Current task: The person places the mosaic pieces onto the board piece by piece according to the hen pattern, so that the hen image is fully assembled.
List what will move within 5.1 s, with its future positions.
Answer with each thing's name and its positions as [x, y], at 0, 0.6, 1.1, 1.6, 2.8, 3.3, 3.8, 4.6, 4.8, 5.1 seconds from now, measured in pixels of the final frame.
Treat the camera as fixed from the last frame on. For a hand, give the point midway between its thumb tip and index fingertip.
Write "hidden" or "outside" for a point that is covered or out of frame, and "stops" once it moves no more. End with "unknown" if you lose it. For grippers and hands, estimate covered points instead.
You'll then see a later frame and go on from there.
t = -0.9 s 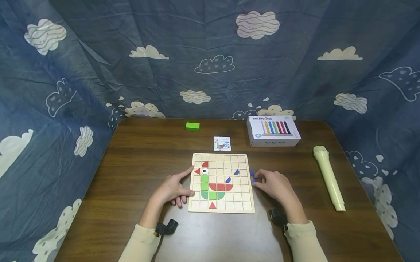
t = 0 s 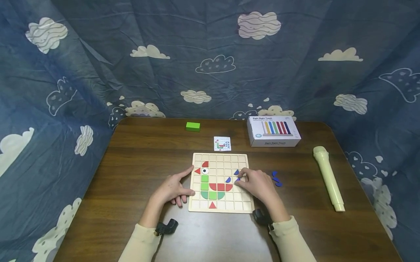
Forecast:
blue semicircle mosaic piece: hidden hidden [253, 172] [254, 172] [244, 184] [238, 188] stops
blue semicircle mosaic piece: [274, 173] [274, 173] [274, 173] [274, 173] [274, 173] [274, 173] [274, 173] [274, 173] [274, 172] [258, 169]
right hand: [243, 180] [246, 177] [258, 172] [259, 172] [249, 183] [243, 187] [243, 187] [281, 173] [281, 173] [266, 170]

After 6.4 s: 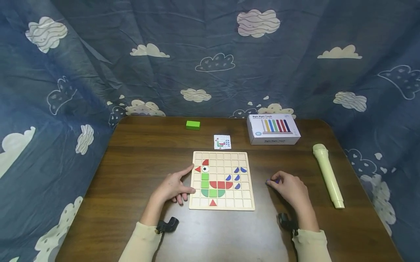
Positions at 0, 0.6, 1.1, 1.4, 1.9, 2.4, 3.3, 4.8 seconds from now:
blue semicircle mosaic piece: [268, 182] [267, 180] [244, 176] stops
blue semicircle mosaic piece: [276, 177] [276, 177] [276, 177] [276, 177] [276, 177] [276, 177] [270, 175] [262, 173]
right hand: [276, 180] [274, 180] [251, 177] [250, 178] [252, 176] [290, 173] [275, 174] [269, 175]

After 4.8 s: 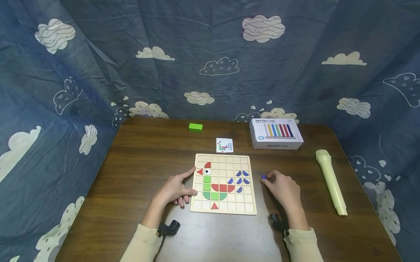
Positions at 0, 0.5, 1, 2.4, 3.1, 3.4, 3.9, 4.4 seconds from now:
blue semicircle mosaic piece: [264, 177] [254, 184] [248, 190] stops
blue semicircle mosaic piece: [281, 186] [281, 186] [281, 186] [270, 186] [248, 196] stops
right hand: [271, 179] [261, 185] [255, 192] [276, 187] [255, 197] stops

